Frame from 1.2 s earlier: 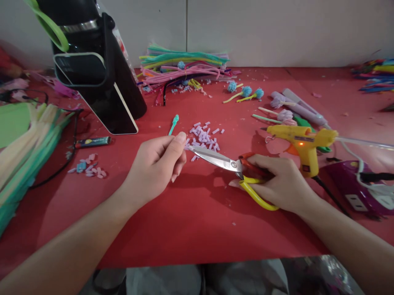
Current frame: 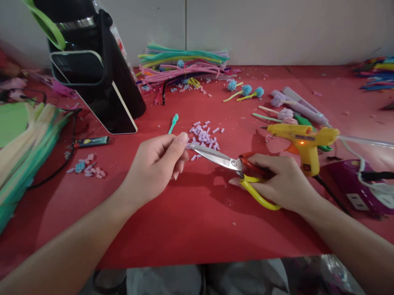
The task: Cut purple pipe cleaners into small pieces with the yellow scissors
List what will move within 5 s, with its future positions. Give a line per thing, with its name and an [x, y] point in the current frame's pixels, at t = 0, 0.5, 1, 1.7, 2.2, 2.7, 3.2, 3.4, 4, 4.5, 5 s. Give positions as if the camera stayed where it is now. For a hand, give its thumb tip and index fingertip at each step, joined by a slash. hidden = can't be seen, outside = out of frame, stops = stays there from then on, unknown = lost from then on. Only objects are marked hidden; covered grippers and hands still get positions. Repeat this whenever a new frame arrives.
left hand: [186, 136]/[184, 163] [187, 136]/[184, 162] [187, 137]/[185, 162] [184, 139]/[184, 155] [184, 139]/[186, 154] [184, 140]/[188, 155] [184, 141]/[187, 158] [184, 141]/[187, 159] [184, 141]/[186, 158] stops

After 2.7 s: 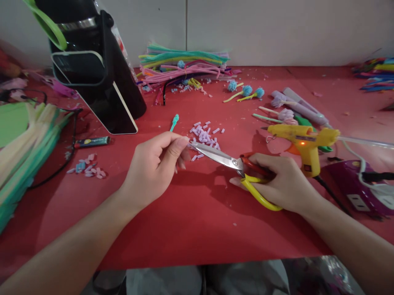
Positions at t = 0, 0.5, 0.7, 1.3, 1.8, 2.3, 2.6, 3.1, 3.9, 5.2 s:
scissors with yellow and red handles: [238, 164] [237, 164] [237, 164] [237, 165] [240, 163] [237, 164] [237, 163] [245, 160] [241, 159] [238, 164]
short purple pipe cleaner piece: [189, 144] [189, 145] [189, 145] [189, 145] [189, 145] [189, 145] [189, 146] [194, 186] stops
left hand: [184, 140]/[188, 156] [185, 141]/[187, 158] [185, 141]/[188, 159] [185, 142]/[186, 159] [184, 141]/[185, 157] [183, 141]/[185, 156] [184, 141]/[185, 156] [193, 176]/[188, 181] [181, 148]/[180, 152] [184, 145]/[185, 155]
right hand: [230, 182]/[250, 177] [230, 180]/[249, 178] [229, 180]/[249, 178] [230, 180]/[250, 178] [230, 179]/[258, 178] [230, 181]/[252, 179] [230, 178]/[256, 178] [231, 175]/[265, 176] [231, 176]/[259, 176] [231, 179]/[251, 176]

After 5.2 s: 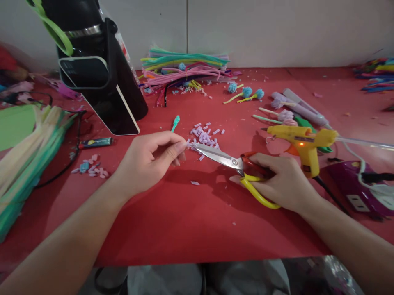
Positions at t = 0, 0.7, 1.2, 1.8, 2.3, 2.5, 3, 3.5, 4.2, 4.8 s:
left hand: [185, 145]/[185, 155] [186, 146]/[187, 154] [186, 146]/[188, 154] [187, 145]/[184, 159] [186, 144]/[183, 160] [187, 145]/[183, 161] [186, 145]/[181, 163] [188, 144]/[183, 163] [185, 141]/[180, 165] [187, 142]/[184, 165]

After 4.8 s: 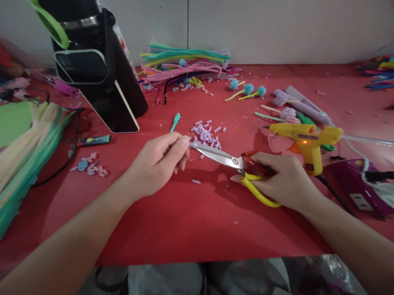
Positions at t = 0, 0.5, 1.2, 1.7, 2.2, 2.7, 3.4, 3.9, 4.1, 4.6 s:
left hand: [188, 139]/[185, 163] [189, 141]/[186, 159] [189, 140]/[185, 159] [185, 137]/[180, 161] [187, 137]/[185, 161] [189, 138]/[187, 162] [189, 139]/[186, 161] [189, 140]/[186, 159] [189, 141]/[186, 159] [179, 136]/[175, 161]

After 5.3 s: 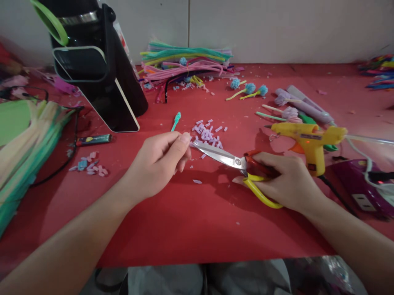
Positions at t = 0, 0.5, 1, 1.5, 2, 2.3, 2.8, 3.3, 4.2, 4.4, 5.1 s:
scissors with yellow and red handles: [241, 163] [248, 156] [245, 157] [245, 157] [244, 157] [244, 157] [245, 151] [245, 151] [245, 157] [244, 157] [241, 160]
short purple pipe cleaner piece: [198, 181] [198, 181] [198, 181] [199, 180] [200, 179] [198, 188] [194, 204] stops
short purple pipe cleaner piece: [191, 143] [196, 160] [201, 177] [205, 176] [204, 179] [203, 187] [201, 203] stops
left hand: [190, 136]/[186, 161] [197, 153]/[188, 173] [194, 179]/[195, 179] [198, 178]/[204, 174] [201, 178]/[203, 179] [200, 180]/[197, 185] [202, 164]/[196, 166] [202, 155]/[199, 158] [189, 146]/[186, 150] [187, 142]/[183, 151] [191, 138]/[190, 151]
right hand: [233, 179]/[250, 174] [235, 174]/[263, 175] [235, 174]/[264, 174] [235, 173]/[261, 174] [234, 172]/[256, 172] [235, 173]/[256, 172] [236, 168]/[258, 170] [236, 167]/[258, 169] [236, 172]/[257, 171] [235, 174]/[256, 171] [234, 175]/[252, 172]

